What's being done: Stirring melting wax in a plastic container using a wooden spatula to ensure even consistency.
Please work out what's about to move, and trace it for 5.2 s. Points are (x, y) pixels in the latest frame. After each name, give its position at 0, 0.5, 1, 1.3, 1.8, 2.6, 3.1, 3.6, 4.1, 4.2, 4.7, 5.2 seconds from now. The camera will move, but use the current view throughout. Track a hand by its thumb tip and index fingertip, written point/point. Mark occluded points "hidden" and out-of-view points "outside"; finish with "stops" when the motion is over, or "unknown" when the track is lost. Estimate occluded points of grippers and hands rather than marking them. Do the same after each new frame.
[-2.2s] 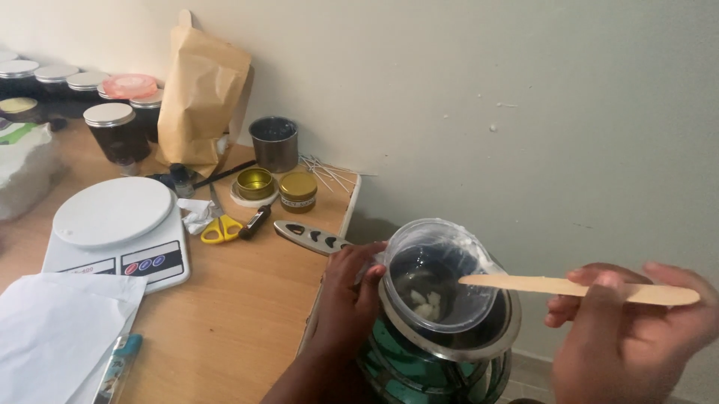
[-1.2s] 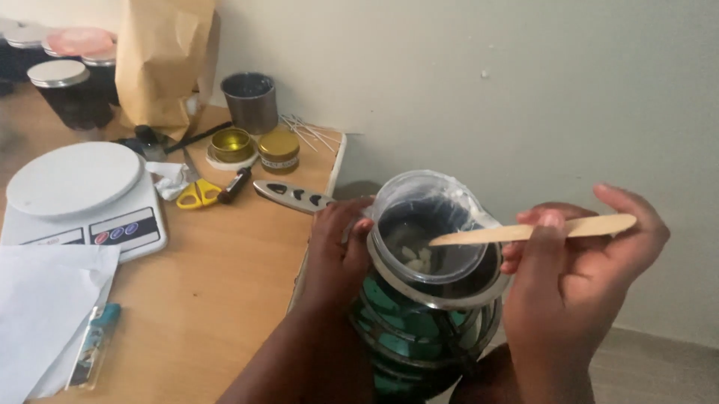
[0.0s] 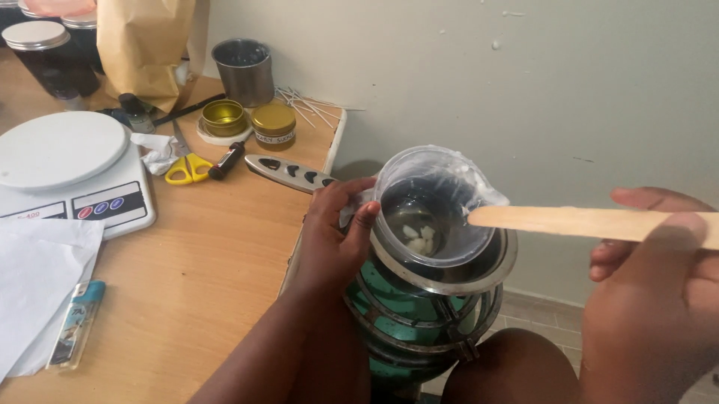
wooden spatula: (601, 223) (614, 227) (615, 229) (612, 226) (600, 225) (593, 184) (564, 162) (496, 133) (481, 147) (512, 160) (505, 171) (432, 143)
right hand: (689, 228)/(616, 203) (663, 278)/(676, 209) (666, 272)/(680, 219) (658, 219)/(635, 255) (678, 238)/(637, 210) (656, 175)/(649, 149) (604, 147)/(617, 112) (528, 94)/(524, 85) (511, 107)/(506, 100) (544, 124)/(547, 114) (536, 145)/(538, 131) (449, 110)/(444, 105)

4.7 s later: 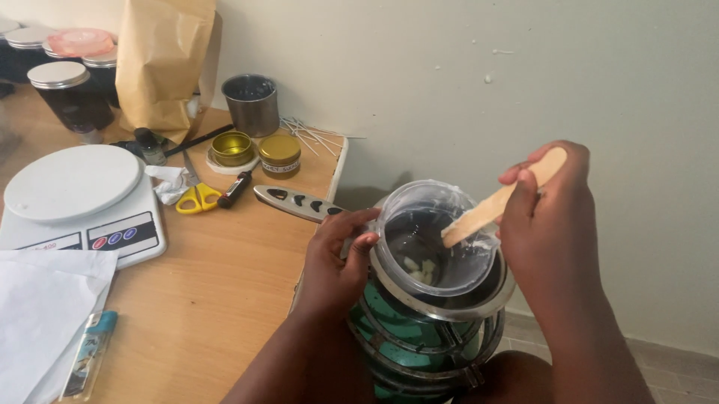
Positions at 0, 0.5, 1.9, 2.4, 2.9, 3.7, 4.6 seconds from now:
wooden spatula: (503, 199) (435, 173) (519, 215) (488, 217) (451, 185) (458, 185) (412, 219)
right hand: (531, 176)/(532, 163) (450, 143)/(445, 139) (512, 205)/(549, 194) (483, 202)/(504, 194) (452, 166)/(453, 159) (454, 166)/(453, 159) (401, 227)/(392, 237)

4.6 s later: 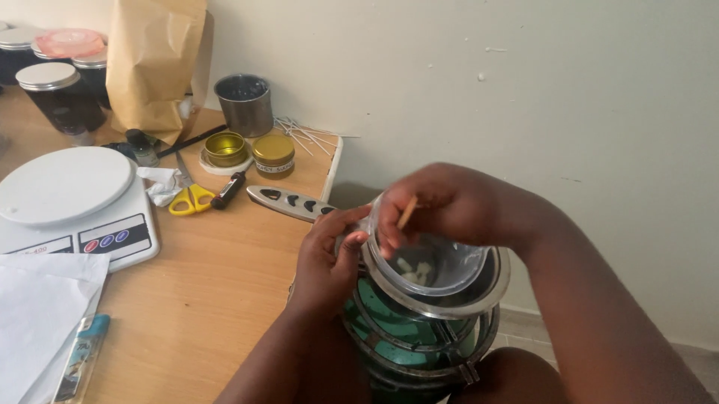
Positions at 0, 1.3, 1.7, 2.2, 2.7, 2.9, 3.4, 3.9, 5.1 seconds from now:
wooden spatula: (404, 218) (443, 204) (535, 179) (476, 183) (399, 177) (397, 184) (490, 161) (501, 200) (498, 205)
clear plastic measuring jug: (429, 247) (432, 241) (431, 236) stops
right hand: (394, 226)/(385, 236) (452, 185)/(452, 193) (560, 144)/(568, 146) (479, 160)/(476, 161) (402, 164)/(391, 164) (403, 178)/(389, 177) (509, 120)/(502, 128) (541, 146)/(537, 174) (548, 166)/(544, 177)

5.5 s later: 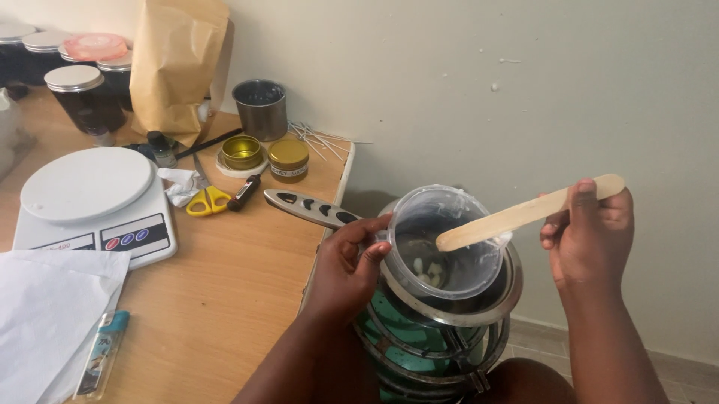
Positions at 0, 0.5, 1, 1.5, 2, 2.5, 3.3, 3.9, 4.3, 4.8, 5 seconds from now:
wooden spatula: (530, 212) (573, 208) (609, 210) (487, 226) (499, 222) (552, 214) (605, 223) (599, 233) (605, 238) (607, 239) (600, 241)
right hand: (586, 176)/(576, 194) (638, 181)/(631, 198) (680, 185)/(671, 216) (542, 190)/(539, 209) (546, 195)/(546, 205) (611, 193)/(607, 206) outside/(682, 225) (708, 223)/(649, 232) (712, 229)/(654, 235) (698, 230)/(661, 235) (678, 226)/(648, 236)

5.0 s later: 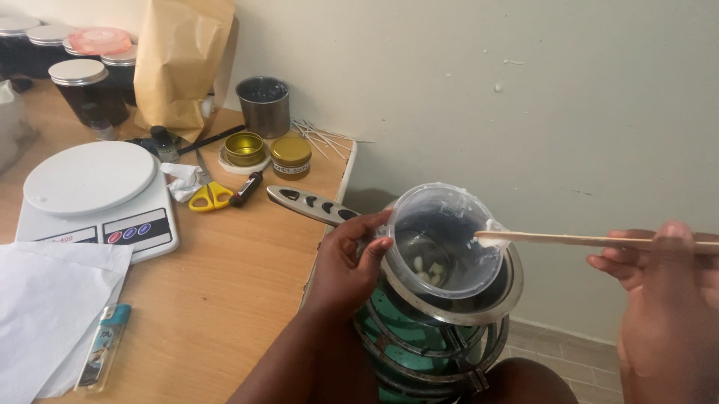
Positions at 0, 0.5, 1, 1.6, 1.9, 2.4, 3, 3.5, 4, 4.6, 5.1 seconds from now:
wooden spatula: (601, 241) (603, 236) (591, 241) (590, 239) (609, 238) (600, 246) (592, 237) (605, 226) (569, 244) (580, 243) (542, 212)
right hand: (679, 228)/(649, 237) (699, 225)/(648, 229) (648, 225)/(627, 240) (654, 220)/(634, 229) (688, 230)/(643, 239) (647, 222)/(629, 239) (648, 216)/(629, 234) (640, 197)/(627, 218) (583, 218)/(598, 240) (603, 223)/(597, 239) (582, 183)/(572, 184)

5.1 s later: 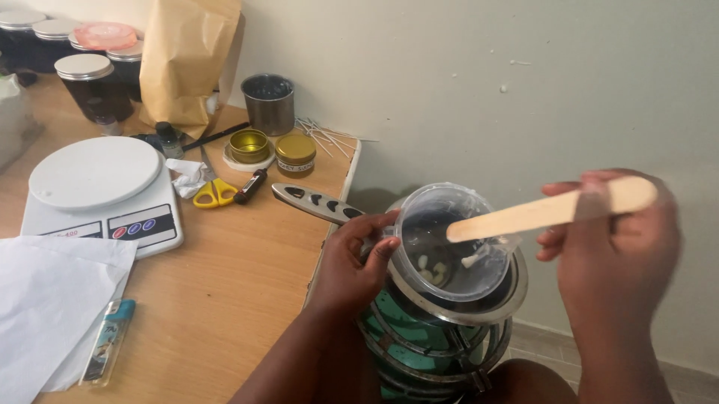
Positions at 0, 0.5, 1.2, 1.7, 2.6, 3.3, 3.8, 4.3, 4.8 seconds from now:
wooden spatula: (552, 211) (515, 181) (516, 190) (539, 214) (556, 201) (467, 230) (480, 236) (467, 262) (453, 250)
right hand: (593, 182)/(583, 184) (543, 145)/(534, 151) (526, 174)/(542, 177) (546, 199)/(551, 207) (589, 164)/(565, 175) (496, 205)/(482, 209) (493, 235)/(483, 225) (490, 246)/(474, 249) (475, 246)/(461, 240)

